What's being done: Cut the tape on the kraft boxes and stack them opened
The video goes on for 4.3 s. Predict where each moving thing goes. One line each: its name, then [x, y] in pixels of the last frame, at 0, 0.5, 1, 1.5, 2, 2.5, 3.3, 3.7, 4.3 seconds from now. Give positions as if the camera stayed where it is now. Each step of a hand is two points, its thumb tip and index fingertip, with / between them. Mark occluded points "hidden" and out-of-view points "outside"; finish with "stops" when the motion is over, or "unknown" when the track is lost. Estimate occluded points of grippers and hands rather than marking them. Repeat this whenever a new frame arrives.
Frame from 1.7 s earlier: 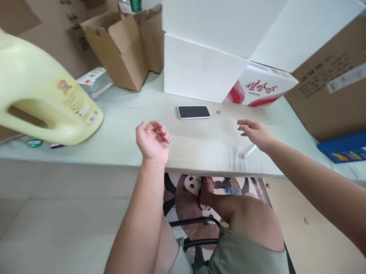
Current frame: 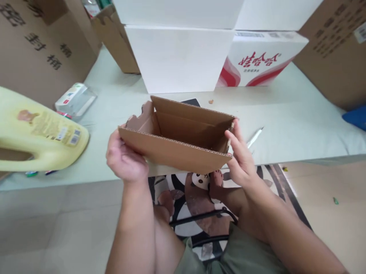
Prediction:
kraft cardboard box: [177, 137] [185, 134] [191, 133] [188, 138] [183, 132] [189, 109] [211, 121] [203, 121] [205, 123]
white utility knife: [255, 138] [255, 138] [255, 138] [255, 138] [255, 138] [255, 138] [255, 138] [258, 136] [269, 142]
left hand: [110, 145]/[130, 126] [134, 133]/[159, 128] [166, 127]/[162, 128] [170, 127]/[162, 116] [153, 127]/[158, 118] [170, 124]/[171, 128] [221, 150]/[222, 131] [216, 154]/[213, 138] [218, 156]/[216, 140]
right hand: [224, 154]/[223, 131] [237, 152]/[231, 135] [237, 148]/[248, 126] [240, 148]/[234, 138] [243, 139]/[242, 123] [222, 161]/[235, 126] [241, 152]/[233, 129] [245, 141]/[245, 134] [266, 154]/[272, 149]

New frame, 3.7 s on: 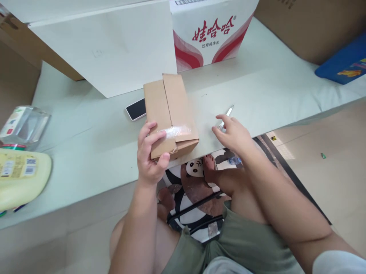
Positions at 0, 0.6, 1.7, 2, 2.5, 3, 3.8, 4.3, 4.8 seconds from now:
kraft cardboard box: [170, 116] [168, 118] [170, 117] [170, 117] [170, 118] [173, 116] [158, 111] [165, 114] [166, 113]
white utility knife: [226, 117] [218, 127] [211, 165] [206, 172] [201, 169] [245, 142] [213, 116] stops
left hand: [169, 153]/[166, 136] [172, 154]/[169, 137] [182, 156]/[174, 138] [183, 155]/[175, 138] [184, 154]/[177, 138] [181, 157]/[171, 138] [131, 145]/[109, 137] [133, 137]/[134, 134] [146, 139]/[137, 134]
right hand: [213, 126]/[215, 118] [216, 141]/[217, 135] [204, 167]/[202, 172] [199, 169]/[197, 176] [198, 168]/[200, 183] [222, 144]/[220, 136] [198, 138]/[190, 126] [189, 136]/[190, 120] [190, 134]/[199, 120]

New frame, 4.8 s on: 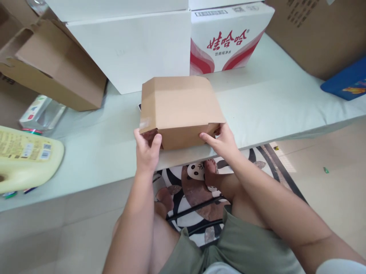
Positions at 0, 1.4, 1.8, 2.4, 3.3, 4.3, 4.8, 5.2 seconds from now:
kraft cardboard box: [180, 111] [173, 138] [161, 124] [167, 124] hidden hidden hidden hidden
kraft cardboard box: [57, 68] [57, 68] [57, 68] [57, 68] [57, 68] [57, 68] outside [129, 143]
right hand: [199, 133]/[208, 121] [229, 117]/[228, 124] [223, 119]/[222, 117] [206, 134]/[207, 139] unknown

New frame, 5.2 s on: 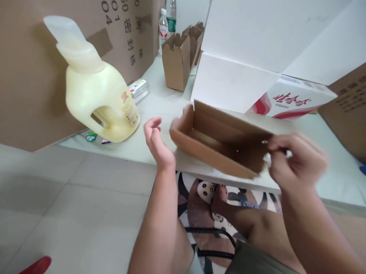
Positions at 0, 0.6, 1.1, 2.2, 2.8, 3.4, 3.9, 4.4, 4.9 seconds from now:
kraft cardboard box: [220, 141] [241, 153] [234, 154] [213, 140] [227, 138] [244, 143] [248, 144] [240, 141] [237, 139]
left hand: [156, 126]/[163, 123] [228, 148]/[233, 146] [235, 148]/[230, 127] [203, 132]/[203, 129] [221, 133]/[217, 137] [231, 150]/[231, 149] [238, 153]/[237, 152] [254, 159]/[251, 141] [253, 158]/[249, 148]
right hand: [273, 147]/[263, 152] [304, 172]/[281, 158] [283, 170]/[295, 153] [276, 161]/[254, 153] [272, 185]/[295, 157] [271, 177]/[291, 160] [276, 178]/[294, 160] [262, 173]/[270, 156] [262, 164]/[260, 159]

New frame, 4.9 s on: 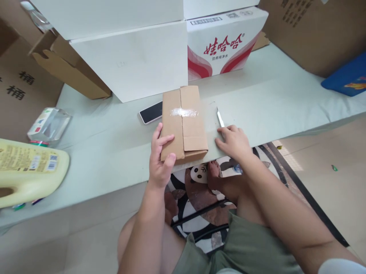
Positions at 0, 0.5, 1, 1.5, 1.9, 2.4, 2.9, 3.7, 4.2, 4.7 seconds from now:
kraft cardboard box: [184, 124] [192, 127] [191, 126] [190, 128] [190, 126] [191, 127] [190, 127] [191, 126] [172, 124] [173, 121]
white utility knife: [221, 122] [243, 113] [219, 140] [209, 137] [207, 141] [205, 142] [204, 139] [226, 120] [219, 119] [217, 115]
left hand: [175, 153]/[174, 139] [193, 159]/[188, 142] [193, 159]/[187, 141] [194, 159]/[188, 141] [194, 159]/[188, 141] [195, 159]/[189, 141] [195, 159]/[189, 142] [185, 160]/[180, 137] [144, 149]/[141, 140] unknown
right hand: [217, 137]/[217, 132] [233, 133]/[238, 127] [219, 142]/[221, 139] [210, 139]/[209, 134] [207, 143]/[200, 134] [207, 140]/[200, 134] [203, 138]/[198, 131] [216, 130]/[222, 116] [211, 136]/[208, 141] [202, 140]/[207, 120]

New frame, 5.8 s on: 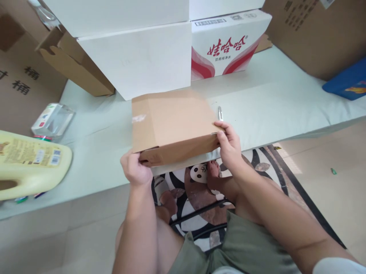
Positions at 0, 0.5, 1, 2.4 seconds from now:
kraft cardboard box: [174, 128] [180, 156] [172, 145] [188, 133]
right hand: [216, 131]/[213, 124] [236, 132]/[230, 133] [223, 126]/[225, 124] [234, 141]/[232, 143]

